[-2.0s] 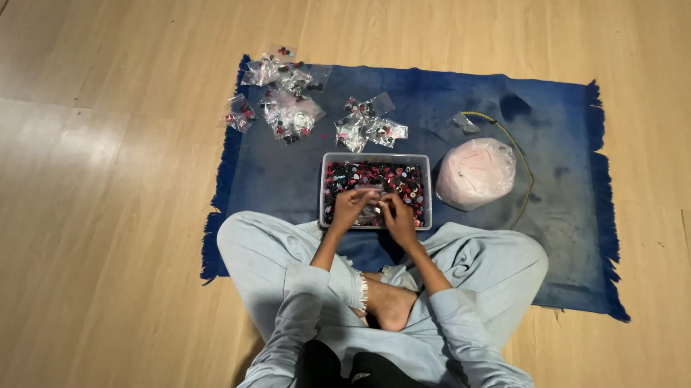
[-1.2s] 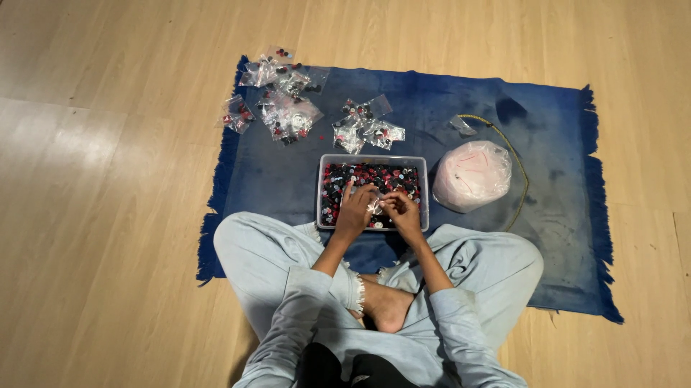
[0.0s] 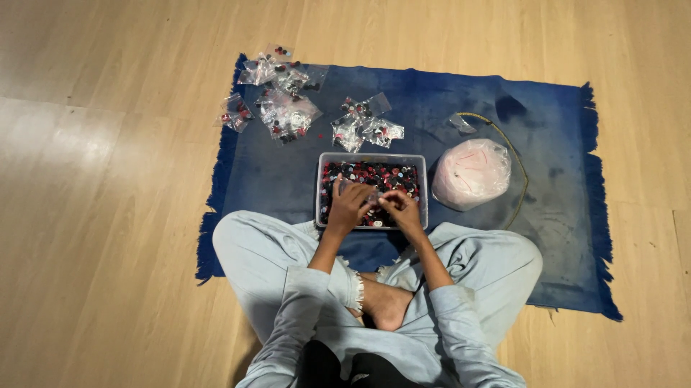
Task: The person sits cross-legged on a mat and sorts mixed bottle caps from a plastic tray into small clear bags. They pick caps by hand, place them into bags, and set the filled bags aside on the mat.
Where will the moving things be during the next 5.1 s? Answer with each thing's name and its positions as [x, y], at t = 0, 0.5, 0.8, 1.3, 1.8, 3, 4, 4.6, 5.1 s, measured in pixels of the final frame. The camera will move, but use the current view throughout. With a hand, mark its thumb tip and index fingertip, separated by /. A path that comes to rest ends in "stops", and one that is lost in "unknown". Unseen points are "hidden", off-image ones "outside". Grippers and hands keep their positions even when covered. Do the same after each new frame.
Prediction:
small clear plastic bag: [369, 196] [374, 200] [375, 200] [373, 199] [345, 187] [374, 204] [369, 195] [372, 201] [356, 187]
left hand: [374, 202]/[375, 186] [380, 204]/[373, 185] [383, 206]/[377, 185] [382, 206]/[377, 184] [358, 185]/[340, 172] [381, 213]/[381, 192] [380, 202]/[371, 180] [382, 207]/[379, 186] [370, 190]/[352, 171]
right hand: [378, 200]/[380, 192] [385, 197]/[386, 196] [390, 192]/[394, 188] [381, 196]/[384, 192] [371, 209]/[373, 203] [382, 198]/[383, 175] [388, 194]/[394, 191] [378, 197]/[380, 193] [365, 218]/[368, 202]

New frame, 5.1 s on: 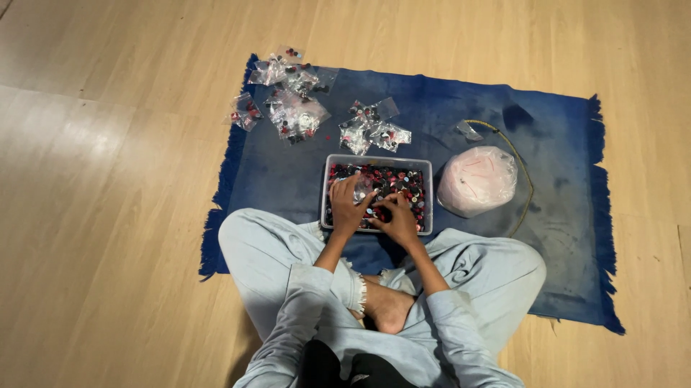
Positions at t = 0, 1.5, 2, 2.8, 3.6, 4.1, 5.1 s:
small clear plastic bag: [363, 190] [371, 195] [374, 196] [361, 188] [377, 201] stops
left hand: [377, 194]/[360, 174] [384, 200]/[373, 178] [386, 204]/[375, 181] [373, 190]/[356, 172] [387, 209]/[383, 186] [385, 206]/[379, 184] [386, 211]/[383, 189]
right hand: [370, 221]/[374, 205] [390, 203]/[399, 192] [399, 198]/[400, 196] [368, 223]/[368, 203] [395, 195]/[396, 191] [404, 195]/[407, 185] [387, 197]/[390, 194]

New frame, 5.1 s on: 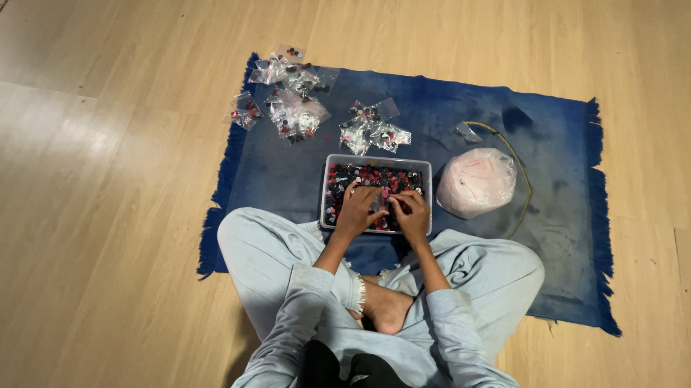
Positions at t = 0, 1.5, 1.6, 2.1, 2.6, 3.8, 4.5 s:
right hand: [388, 197]/[390, 194] [397, 192]/[399, 178] [397, 193]/[400, 176] [401, 190]/[403, 188] [390, 195]/[389, 192] [400, 191]/[402, 189] [394, 191]/[393, 181]

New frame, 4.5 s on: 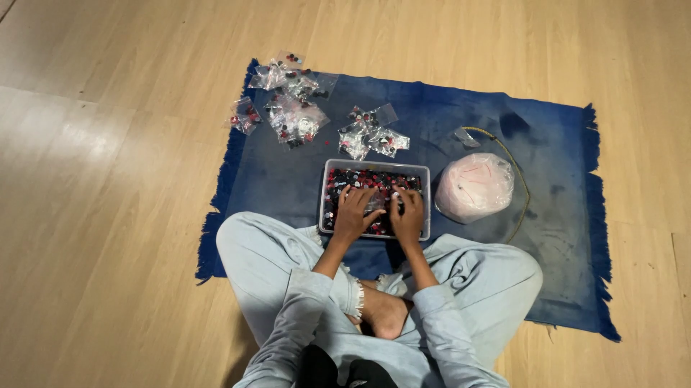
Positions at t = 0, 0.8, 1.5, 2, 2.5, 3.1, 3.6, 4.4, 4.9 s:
left hand: [383, 209]/[378, 187] [384, 210]/[378, 189] [383, 211]/[378, 190] [384, 210]/[376, 188] [384, 210]/[376, 189] [387, 213]/[380, 191] [384, 215]/[383, 194] [364, 194]/[361, 193] [377, 208]/[374, 198]
right hand: [395, 196]/[393, 186] [394, 201]/[397, 197] [393, 198]/[390, 189] [376, 211]/[378, 202] [382, 204]/[393, 206] [389, 201]/[390, 199] [384, 204]/[382, 199] [395, 199]/[395, 196] [386, 205]/[384, 200]

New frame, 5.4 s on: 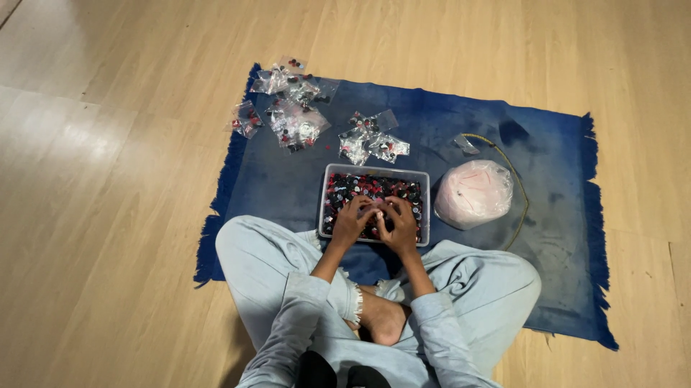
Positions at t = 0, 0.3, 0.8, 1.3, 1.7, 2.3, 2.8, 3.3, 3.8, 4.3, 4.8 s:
small clear plastic bag: [374, 206] [372, 205] [375, 208] [360, 197] [365, 197] [379, 205] [373, 203] [369, 199] [380, 209] [352, 188] [365, 196]
left hand: [378, 209]/[371, 202] [375, 206]/[373, 199] [381, 213]/[375, 193] [367, 199]/[357, 182] [371, 202]/[366, 184] [384, 214]/[379, 194] [380, 210]/[375, 189] [379, 206]/[370, 187] [384, 215]/[383, 194] [356, 194]/[344, 178] [370, 200]/[360, 182]
right hand: [378, 212]/[379, 207] [378, 214]/[374, 209] [387, 210]/[382, 202] [380, 215]/[382, 211] [394, 207]/[395, 199] [397, 203]/[400, 203] [405, 203]/[410, 195] [387, 207]/[384, 201] [392, 204]/[395, 205] [358, 219]/[362, 197] [383, 206]/[386, 203]

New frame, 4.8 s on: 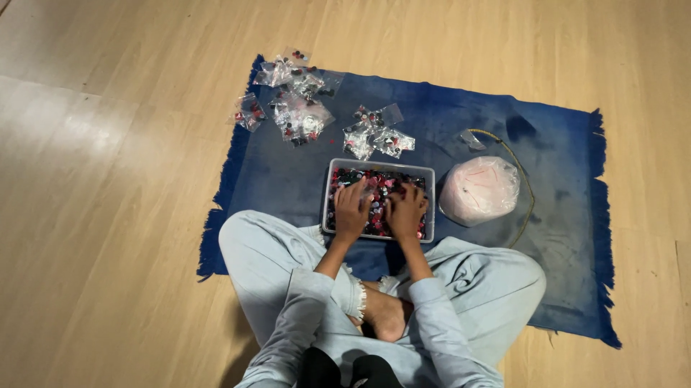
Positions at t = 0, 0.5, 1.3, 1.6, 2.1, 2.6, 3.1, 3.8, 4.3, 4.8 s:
small clear plastic bag: [368, 191] [377, 195] [382, 197] [380, 194] [379, 196] [381, 196] [383, 197] [383, 197] [370, 189] [387, 201]
left hand: [374, 196]/[364, 177] [383, 201]/[376, 182] [387, 204]/[382, 184] [384, 202]/[379, 182] [384, 202]/[378, 182] [386, 203]/[381, 183] [388, 205]/[383, 185] [386, 203]/[383, 183] [376, 195]/[367, 176] [390, 211]/[388, 190]
right hand: [387, 202]/[389, 198] [394, 198]/[394, 189] [388, 188]/[399, 174] [401, 189]/[407, 178] [393, 199]/[392, 193] [401, 198]/[405, 193] [406, 198]/[405, 190] [395, 195]/[396, 192] [397, 201]/[400, 199] [397, 194]/[401, 192]

